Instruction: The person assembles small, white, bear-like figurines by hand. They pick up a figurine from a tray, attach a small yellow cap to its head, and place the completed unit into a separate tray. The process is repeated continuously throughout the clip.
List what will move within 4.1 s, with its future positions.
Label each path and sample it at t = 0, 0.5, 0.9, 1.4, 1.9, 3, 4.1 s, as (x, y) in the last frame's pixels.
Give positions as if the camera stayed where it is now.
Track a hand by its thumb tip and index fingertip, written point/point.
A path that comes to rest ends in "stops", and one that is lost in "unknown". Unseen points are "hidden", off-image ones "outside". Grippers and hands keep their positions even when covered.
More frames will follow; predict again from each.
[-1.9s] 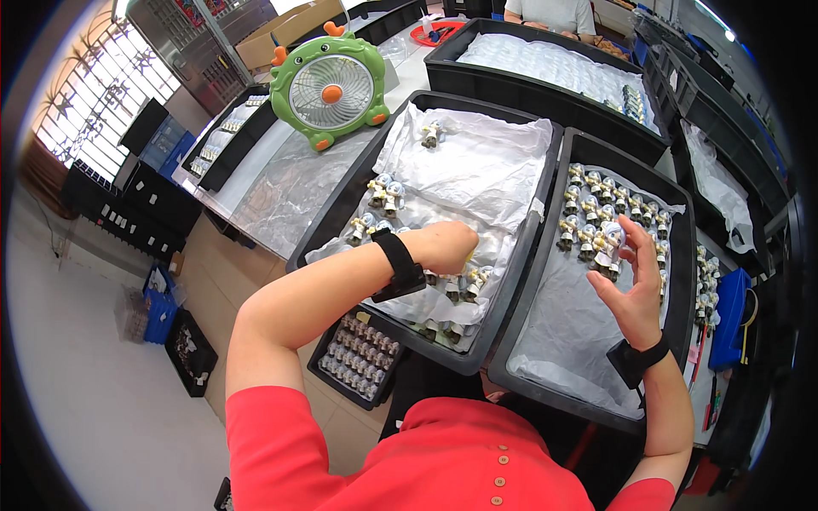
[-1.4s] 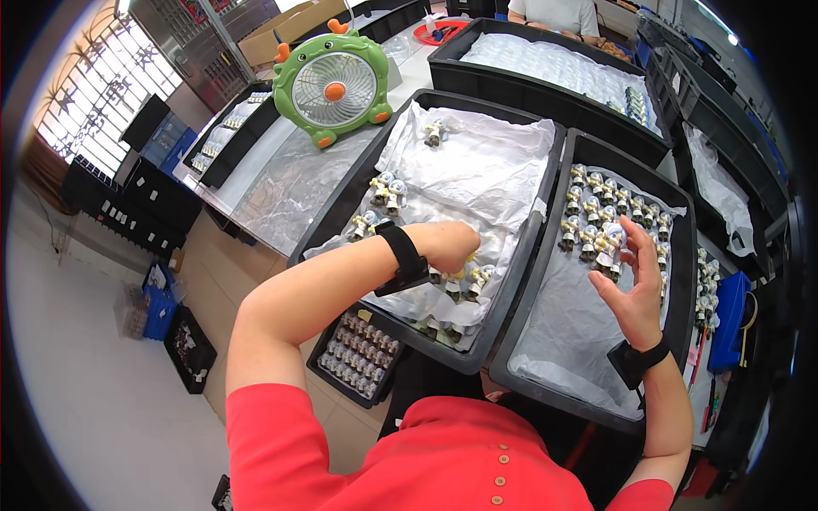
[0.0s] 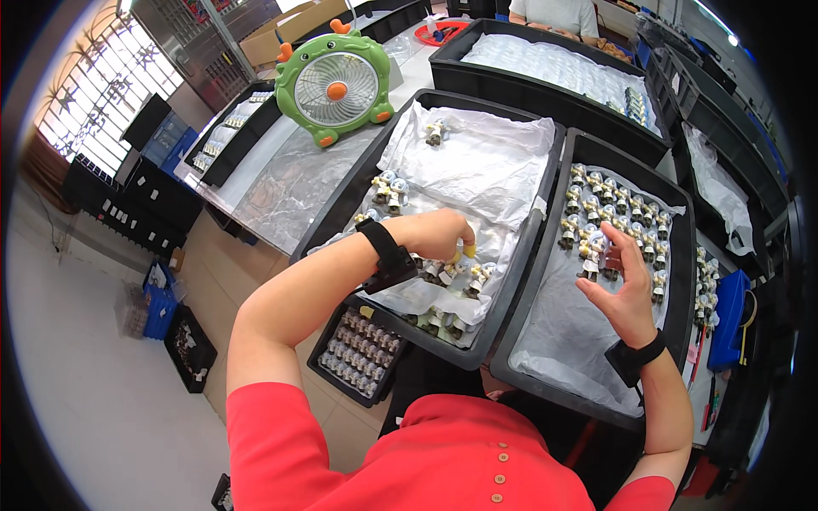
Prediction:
white and gold figurine: (478, 280) (478, 280) (478, 280) hidden hidden (492, 245) (491, 253)
left hand: (449, 255)/(466, 250) (457, 265)/(475, 251) (449, 260)/(466, 253) (476, 272)/(480, 254) (482, 274)/(489, 252) (491, 268)/(516, 227) (496, 271)/(507, 243)
right hand: (587, 284)/(606, 225) (586, 285)/(605, 228) (582, 288)/(601, 229) (600, 289)/(611, 222) stops

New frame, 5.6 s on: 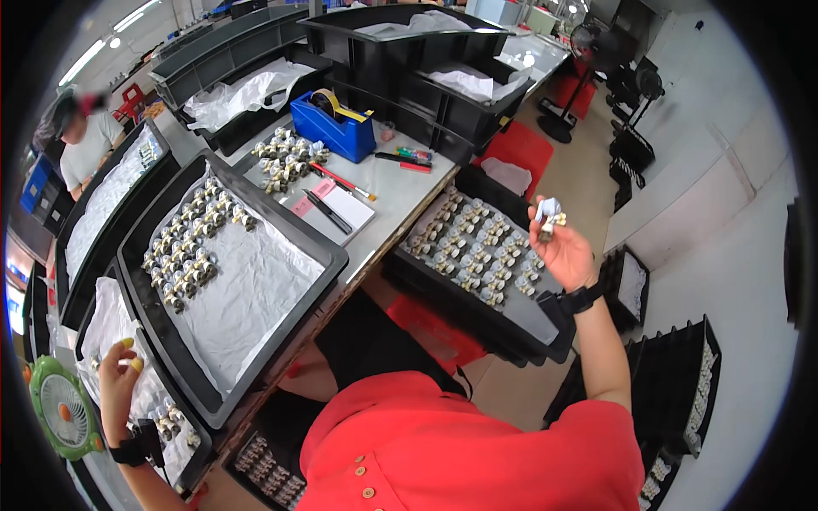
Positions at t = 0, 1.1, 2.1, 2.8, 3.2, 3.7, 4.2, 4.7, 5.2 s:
white and gold figurine: (550, 217) (455, 225) (448, 229) (420, 237) (391, 240) (362, 250) (331, 258) (276, 290) (262, 304)
left hand: (136, 364)/(130, 342) (176, 319)/(179, 303) (172, 324)/(175, 307) (177, 325)/(177, 308) (180, 327)/(181, 308) (189, 330)/(188, 310) (261, 341)/(263, 303) (255, 329)/(259, 291) (241, 312)/(249, 289)
right hand: (559, 226)/(540, 199) (468, 226)/(445, 202) (452, 244)/(444, 202) (429, 255)/(416, 207) (404, 251)/(377, 226) (382, 251)/(344, 244) (351, 254)/(320, 249) (302, 307)/(286, 267) (289, 323)/(265, 288)

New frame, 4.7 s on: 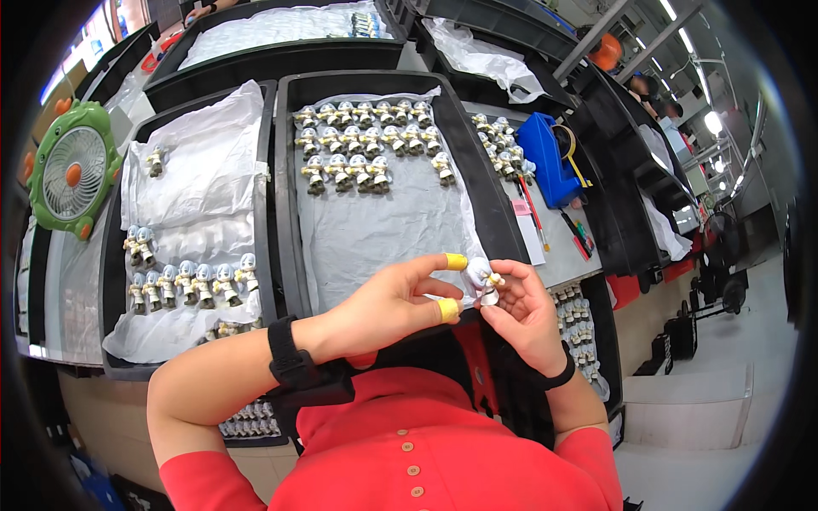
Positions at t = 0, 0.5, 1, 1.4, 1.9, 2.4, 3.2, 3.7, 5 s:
white and gold figurine: (482, 280) (461, 281) (459, 282) (459, 278) (468, 271) (480, 269) (488, 267) (487, 260) (456, 256)
left hand: (453, 305)/(462, 266) (445, 275)/(452, 255) (440, 282)/(451, 254) (439, 281)/(452, 249) (428, 254)/(439, 225) unknown
right hand: (486, 309)/(493, 263) (463, 312)/(481, 272) (462, 312)/(482, 275) (465, 308)/(484, 269) (472, 298)/(492, 260) (479, 298)/(503, 257) (488, 301)/(513, 257) (499, 292)/(512, 254) (455, 295)/(472, 260)

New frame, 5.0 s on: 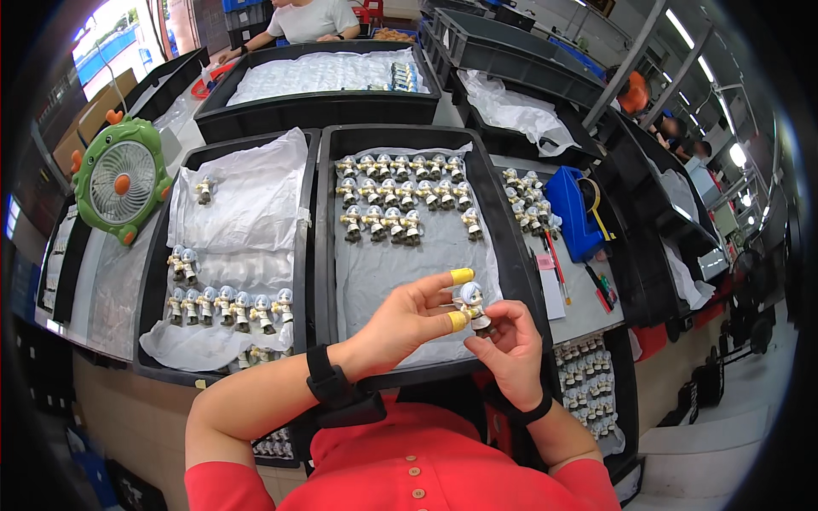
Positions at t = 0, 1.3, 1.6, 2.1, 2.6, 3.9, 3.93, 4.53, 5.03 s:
white and gold figurine: (473, 308) (475, 306) (477, 306) (477, 307) (479, 301) (482, 300) (483, 300) (481, 302) (560, 341)
left hand: (463, 316)/(472, 274) (464, 318)/(474, 273) (465, 317)/(476, 273) (464, 321)/(478, 274) (464, 316)/(474, 272) (459, 320)/(472, 273) (459, 320)/(472, 273) (448, 318)/(465, 276) (440, 298)/(453, 275)
right hand: (470, 343)/(488, 312) (466, 341)/(490, 312) (467, 341)/(490, 312) (468, 341)/(490, 314) (473, 338)/(493, 307) (502, 321)/(501, 293) (503, 320)/(501, 293) (486, 328)/(489, 294) (559, 364)/(564, 337)

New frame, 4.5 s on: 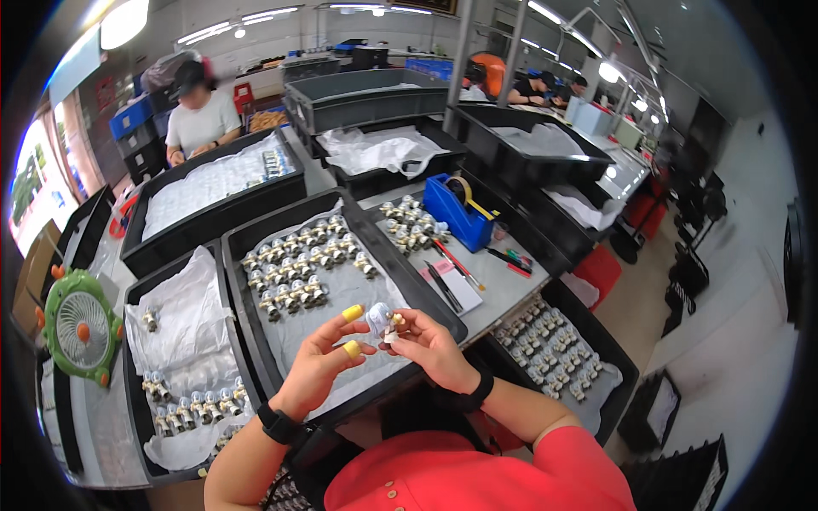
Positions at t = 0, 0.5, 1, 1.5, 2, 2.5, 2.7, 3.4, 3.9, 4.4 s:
white and gold figurine: (383, 324) (473, 323) (573, 375) (569, 395) (572, 391) (577, 391) (574, 388) (574, 393) hidden hidden
left hand: (357, 347)/(360, 310) (346, 335)/(352, 313) (326, 321)/(335, 304) (328, 322)/(335, 302) (335, 330)/(340, 309) (334, 320)/(339, 304) (318, 315)/(324, 299) (374, 378)/(381, 344) unknown
right hand: (397, 343)/(389, 315) (482, 343)/(476, 319) (573, 388)/(573, 373) (570, 411)/(576, 397) (571, 407)/(577, 394) (581, 406)/(586, 395) (576, 402)/(582, 391) (571, 407)/(582, 395) (397, 236)/(394, 233) (326, 298)/(318, 272)

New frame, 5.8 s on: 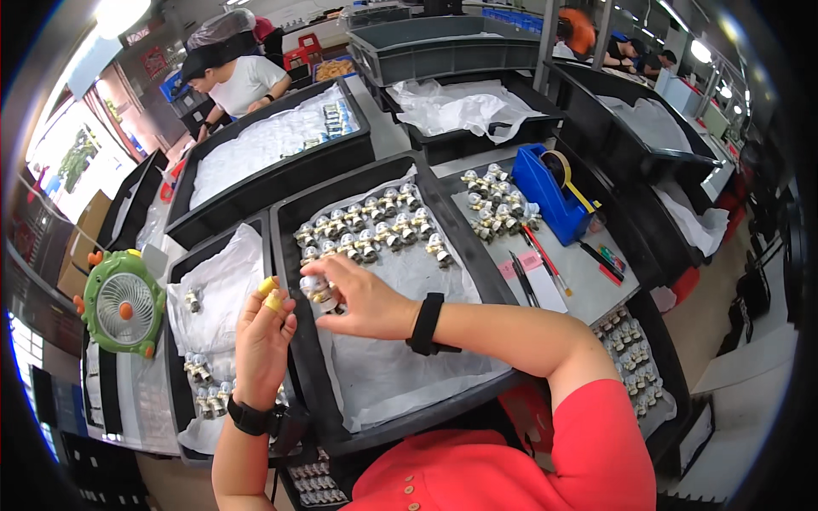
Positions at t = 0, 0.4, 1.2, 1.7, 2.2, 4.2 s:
white and gold figurine: (318, 293) (319, 316) (319, 306) (319, 306) (319, 303) (314, 306)
left hand: (271, 298)/(275, 281) (302, 317)/(309, 291) (312, 317)/(308, 284) (316, 319)/(309, 282) (311, 320)/(310, 284) (303, 312)/(308, 283)
right hand: (324, 322)/(305, 274) (326, 344)/(308, 294) (333, 320)/(315, 284) (332, 320)/(315, 284) (332, 320)/(317, 282) (334, 316)/(322, 299)

